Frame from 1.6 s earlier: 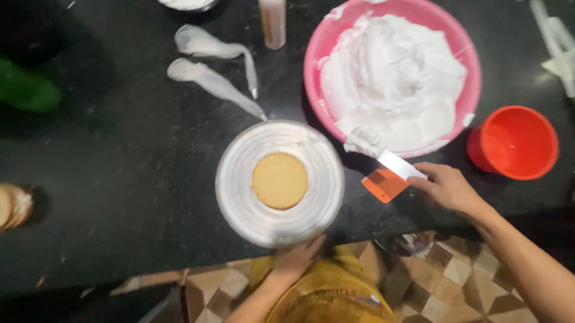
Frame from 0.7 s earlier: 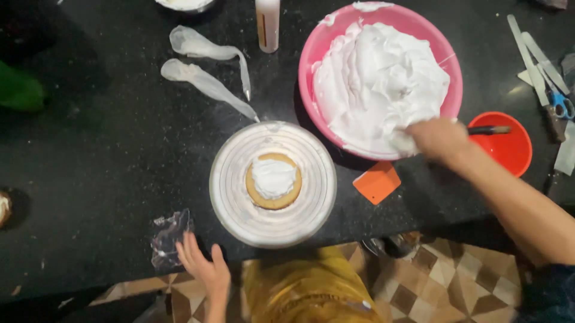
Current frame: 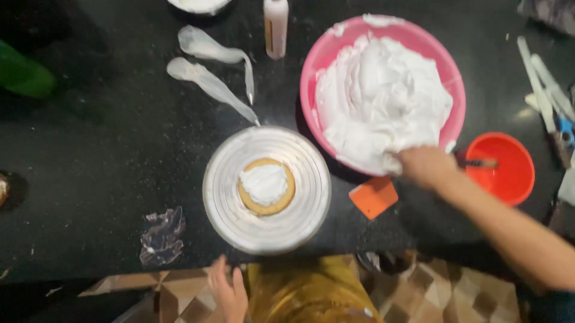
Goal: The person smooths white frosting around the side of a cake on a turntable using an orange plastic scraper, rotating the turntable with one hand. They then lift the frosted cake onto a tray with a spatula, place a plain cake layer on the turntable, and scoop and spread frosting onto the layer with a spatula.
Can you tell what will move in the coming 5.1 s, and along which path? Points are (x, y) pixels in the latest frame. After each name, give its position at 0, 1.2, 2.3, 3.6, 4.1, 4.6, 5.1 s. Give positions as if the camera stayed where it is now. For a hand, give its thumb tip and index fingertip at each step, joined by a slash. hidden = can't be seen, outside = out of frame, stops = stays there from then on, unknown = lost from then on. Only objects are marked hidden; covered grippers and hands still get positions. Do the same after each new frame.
metal icing spatula with dark handle: (440, 163) (460, 174) (475, 183) (357, 238) (353, 227) (350, 233) (337, 255)
round silver cake turntable: (267, 189) (267, 189) (267, 189) (291, 200) (291, 198) (295, 200) (295, 201)
left hand: (239, 272)/(228, 260) (346, 169)/(355, 161) (346, 225)/(360, 221) (248, 249)/(259, 250) (267, 259)/(270, 259) (260, 256)/(266, 257) (256, 250)/(262, 252)
right hand: (416, 151)/(400, 140) (448, 174)/(431, 162) (493, 188)/(477, 179) (354, 255)/(344, 229) (352, 251)/(347, 228) (352, 258)/(341, 232) (342, 264)/(329, 244)

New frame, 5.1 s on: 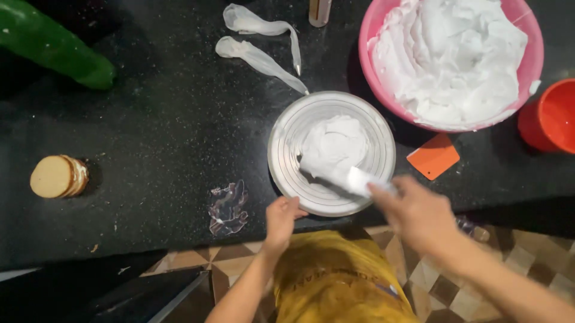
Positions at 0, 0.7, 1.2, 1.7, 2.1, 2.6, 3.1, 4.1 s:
metal icing spatula with dark handle: (382, 188) (391, 188) (386, 177) (390, 179) (389, 181) (388, 182) (379, 185) (509, 110)
round silver cake turntable: (332, 153) (331, 151) (330, 153) (334, 152) (335, 153) (335, 152) (332, 146) (305, 163)
left hand: (297, 198)/(303, 201) (294, 195)/(302, 194) (318, 213)/(323, 222) (307, 199)/(314, 203) (335, 229)/(338, 231) (316, 212)/(323, 212) (352, 253)/(352, 246) (353, 244)/(355, 237)
right hand: (388, 196)/(373, 177) (401, 194)/(394, 176) (401, 193)/(392, 173) (404, 199)/(393, 178) (402, 201)/(392, 180) (402, 202)/(393, 181) (402, 202)/(391, 181) (524, 102)/(513, 96)

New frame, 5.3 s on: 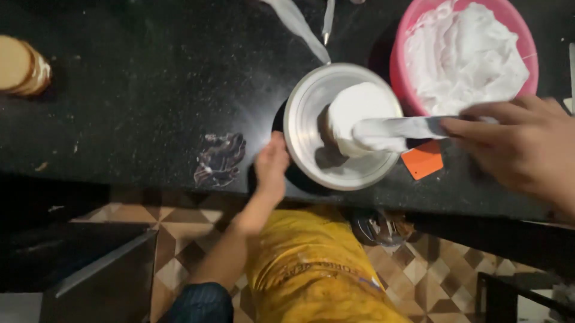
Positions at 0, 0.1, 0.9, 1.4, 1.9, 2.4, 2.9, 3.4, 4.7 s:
metal icing spatula with dark handle: (454, 127) (422, 131) (378, 103) (498, 85) (502, 143) (532, 124) (499, 136) (396, 117) (441, 57)
round silver cake turntable: (343, 127) (342, 127) (345, 130) (332, 131) (323, 133) (325, 133) (344, 140) (352, 128) (344, 131)
left hand: (280, 152)/(288, 147) (306, 167)/(310, 163) (313, 170)/(314, 170) (295, 170)/(300, 171) (288, 168)/(294, 172) (292, 167)/(296, 173) (291, 159)/(297, 159) (315, 168)/(320, 171) (317, 176)/(320, 174)
right hand: (463, 148)/(446, 127) (414, 149)/(392, 131) (365, 145)/(364, 133) (495, 87)/(483, 79) (485, 129)/(476, 120) (510, 126)/(489, 115) (491, 134)/(476, 130) (369, 161)/(359, 146) (433, 74)/(412, 68)

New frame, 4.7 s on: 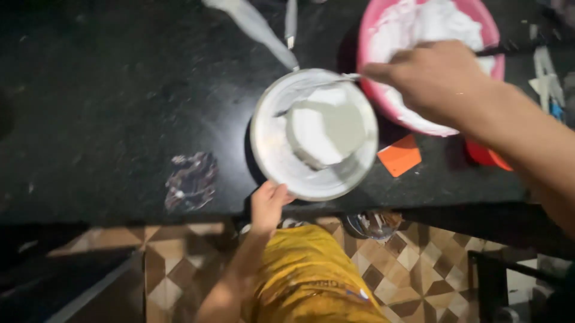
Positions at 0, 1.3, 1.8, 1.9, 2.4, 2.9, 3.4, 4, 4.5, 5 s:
metal icing spatula with dark handle: (404, 68) (467, 134) (363, 116) (367, 126) (368, 83) (574, 100) (542, 119) (413, 107) (356, 101) (375, 126)
round silver cake turntable: (314, 135) (326, 139) (325, 131) (326, 135) (330, 130) (318, 135) (313, 134) (341, 138) (339, 134) (344, 137)
left hand: (284, 187)/(288, 184) (271, 167)/(278, 164) (295, 173)/(298, 174) (296, 174)/(299, 174) (298, 175)/(300, 171) (283, 188)/(285, 198) (286, 189)/(289, 185) (308, 176)/(311, 173) (315, 177)/(317, 177) (307, 171)/(311, 168)
right hand: (396, 86)/(375, 78) (471, 135)/(455, 127) (334, 165)/(334, 149) (338, 173)/(340, 161) (353, 133)/(340, 125) (550, 103)/(533, 102) (501, 120)/(492, 118) (395, 148)/(383, 136) (347, 159)/(345, 146) (357, 171)/(363, 160)

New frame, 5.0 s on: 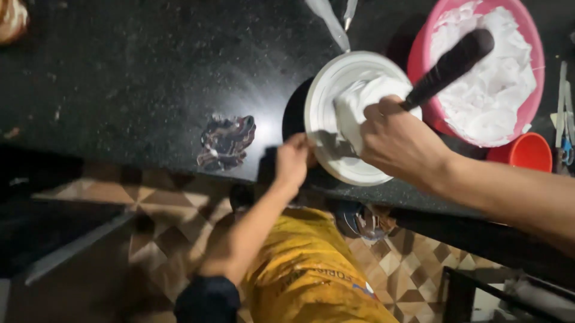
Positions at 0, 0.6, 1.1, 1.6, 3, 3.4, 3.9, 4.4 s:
metal icing spatula with dark handle: (413, 100) (404, 102) (386, 87) (399, 107) (381, 95) (384, 96) (383, 99) (401, 103)
round silver cake turntable: (363, 118) (362, 113) (366, 114) (364, 113) (359, 110) (365, 105) (366, 103) (365, 108)
left hand: (318, 146)/(322, 144) (321, 149)/(321, 142) (330, 158)/(326, 156) (322, 155)/(320, 149) (321, 155)/(323, 147) (318, 148)/(313, 146) (330, 158)/(326, 150) (301, 132)/(311, 130)
right hand: (383, 144)/(393, 134) (382, 149)/(386, 137) (382, 144)/(386, 134) (392, 147)/(392, 135) (379, 148)/(382, 131) (380, 148)/(377, 129) (380, 150)/(380, 130) (384, 150)/(391, 134)

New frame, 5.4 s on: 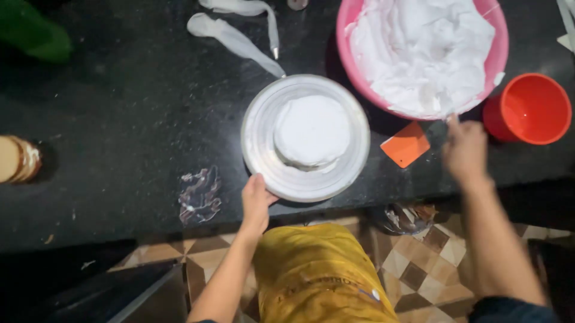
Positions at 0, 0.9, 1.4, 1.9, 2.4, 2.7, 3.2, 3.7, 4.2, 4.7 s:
metal icing spatula with dark handle: (456, 127) (489, 122) (353, 116) (341, 126) (333, 124) (333, 123) (335, 125) (337, 130) (337, 128) (473, 120)
round silver cake turntable: (305, 138) (309, 140) (319, 140) (322, 143) (323, 138) (322, 135) (322, 135) (328, 136) (326, 134) (315, 138)
left hand: (259, 175)/(269, 173) (267, 182)/(274, 181) (293, 178)/(298, 182) (307, 186)/(307, 185) (301, 183)/(298, 175) (279, 170)/(284, 167) (298, 179)/(297, 171) (282, 173)/(282, 167) (291, 177)/(293, 168) (261, 167)/(271, 163)
right hand: (456, 142)/(455, 122) (486, 121)/(479, 124) (345, 160)/(323, 140) (323, 166)/(325, 154) (336, 161)/(331, 153) (332, 165)/(335, 156) (334, 162)/(332, 150) (338, 170)/(341, 159) (336, 169)/(338, 155) (459, 127)/(460, 120)

